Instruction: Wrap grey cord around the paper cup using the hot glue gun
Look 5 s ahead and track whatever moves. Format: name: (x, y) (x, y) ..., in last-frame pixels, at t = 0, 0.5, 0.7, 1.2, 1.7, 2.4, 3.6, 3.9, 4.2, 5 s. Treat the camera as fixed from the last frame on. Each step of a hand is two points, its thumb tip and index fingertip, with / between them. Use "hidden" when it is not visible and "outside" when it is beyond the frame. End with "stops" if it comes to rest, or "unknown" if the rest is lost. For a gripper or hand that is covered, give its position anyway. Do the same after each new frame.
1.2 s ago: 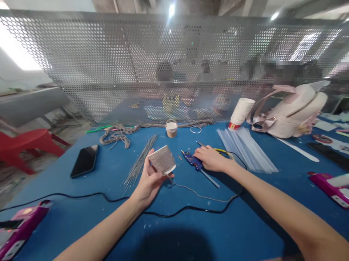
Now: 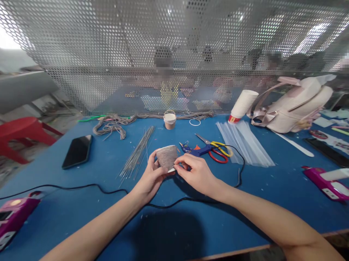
right hand: (178, 166)/(175, 168) (179, 168)/(178, 171) (179, 168)/(179, 171) (178, 171)/(179, 173) (177, 172)/(178, 176) (178, 171)/(180, 174) (178, 169)/(180, 172) (180, 167)/(181, 173) (180, 167)/(181, 172) (177, 170)/(179, 174)

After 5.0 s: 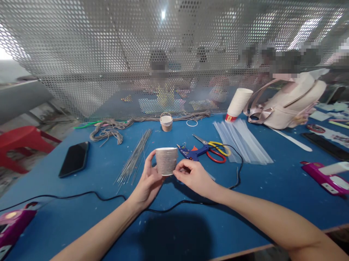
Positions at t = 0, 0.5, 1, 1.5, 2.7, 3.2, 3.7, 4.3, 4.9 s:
cord-wrapped paper cup: (166, 161) (166, 162) (166, 163) (160, 159) (159, 159) stops
blue hot glue gun: (193, 154) (193, 154) (193, 154) (193, 154) (209, 145) (196, 178) (192, 184) stops
length of grey cord: (174, 173) (171, 175) (172, 174) (168, 187) (179, 198) (178, 193) (180, 196) stops
left hand: (165, 173)/(157, 151) (168, 174)/(157, 153) (169, 175)/(158, 155) (165, 170)/(150, 150) (166, 170)/(151, 148) (164, 169)/(144, 147) stops
right hand: (174, 173)/(176, 177) (173, 175)/(175, 178) (173, 175)/(175, 179) (168, 225)/(170, 211) (206, 157)/(202, 147) (191, 185)/(199, 188) (189, 190)/(196, 193) (190, 192)/(196, 194) (191, 189)/(201, 193)

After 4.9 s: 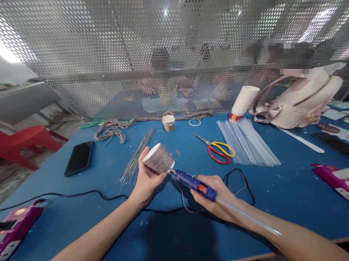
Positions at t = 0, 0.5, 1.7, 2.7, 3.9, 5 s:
cord-wrapped paper cup: (159, 159) (159, 160) (159, 159) (160, 159) (158, 158) (166, 163)
blue hot glue gun: (196, 186) (197, 184) (198, 179) (200, 178) (196, 160) (195, 156)
length of grey cord: (183, 198) (182, 198) (181, 198) (178, 197) (178, 194) (173, 176)
left hand: (167, 172)/(148, 148) (167, 172)/(149, 146) (166, 173)/(149, 146) (161, 172)/(154, 146) (159, 172)/(151, 143) (170, 176)/(160, 152)
right hand: (193, 191)/(204, 195) (193, 191)/(205, 195) (194, 186)/(207, 192) (195, 188)/(207, 191) (202, 168)/(198, 163) (176, 174)/(175, 179)

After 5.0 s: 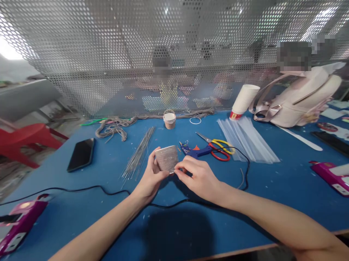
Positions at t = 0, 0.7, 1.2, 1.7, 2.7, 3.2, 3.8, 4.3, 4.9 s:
cord-wrapped paper cup: (167, 159) (169, 160) (169, 161) (169, 160) (168, 159) (168, 160) (168, 162) stops
length of grey cord: (174, 171) (176, 171) (178, 170) (179, 169) (179, 169) (178, 171) (176, 175) (204, 192) (201, 189)
left hand: (171, 171)/(161, 148) (172, 172)/(164, 152) (172, 172)/(164, 151) (170, 170)/(168, 153) (167, 169)/(163, 150) (170, 172)/(163, 149) (175, 172)/(162, 149) (178, 177)/(166, 150) (176, 174)/(164, 148)
right hand: (177, 169)/(176, 175) (179, 169)/(181, 174) (180, 169)/(183, 174) (181, 167)/(183, 173) (180, 169)/(182, 173) (180, 170)/(181, 174) (177, 174)/(180, 178) (174, 164)/(173, 168) (176, 163)/(174, 166)

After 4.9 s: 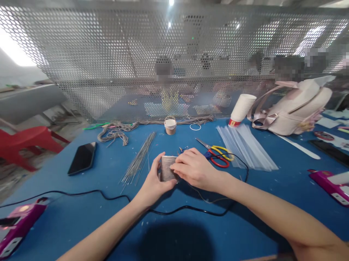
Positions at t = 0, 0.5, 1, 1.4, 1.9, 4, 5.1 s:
cord-wrapped paper cup: (168, 169) (176, 177) (166, 163) (149, 148) (151, 140) (157, 164) (154, 163)
length of grey cord: (201, 196) (200, 199) (183, 183) stops
left hand: (176, 180)/(165, 154) (183, 191)/(174, 162) (172, 171)/(161, 151) (157, 155)/(142, 137) (161, 146)/(144, 130) (159, 172)/(152, 154) (161, 174)/(147, 151)
right hand: (176, 168)/(174, 171) (181, 174)/(183, 177) (199, 167)/(201, 177) (171, 187)/(173, 189) (159, 207)/(150, 203) (232, 225)/(219, 206) (185, 175)/(182, 183)

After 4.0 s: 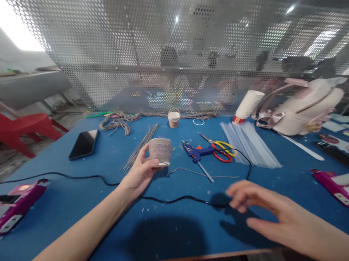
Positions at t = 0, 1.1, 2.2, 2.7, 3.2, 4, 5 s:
cord-wrapped paper cup: (160, 152) (157, 152) (156, 150) (153, 148) (151, 147) (159, 153) (159, 152)
blue hot glue gun: (197, 153) (197, 153) (194, 154) (204, 148) (205, 148) (196, 174) (195, 174)
length of grey cord: (185, 170) (185, 170) (185, 170) (185, 170) (185, 170) (175, 171) (175, 171)
left hand: (162, 159)/(155, 143) (164, 162)/(149, 140) (162, 160)/(147, 139) (157, 158)/(149, 140) (156, 156)/(146, 139) (164, 164)/(150, 142) (165, 164)/(149, 142)
right hand: (234, 215)/(221, 197) (188, 166)/(185, 173) (202, 155)/(190, 150) (200, 163)/(196, 137) (207, 153)/(199, 151) (190, 183)/(193, 185) (190, 181)/(196, 186)

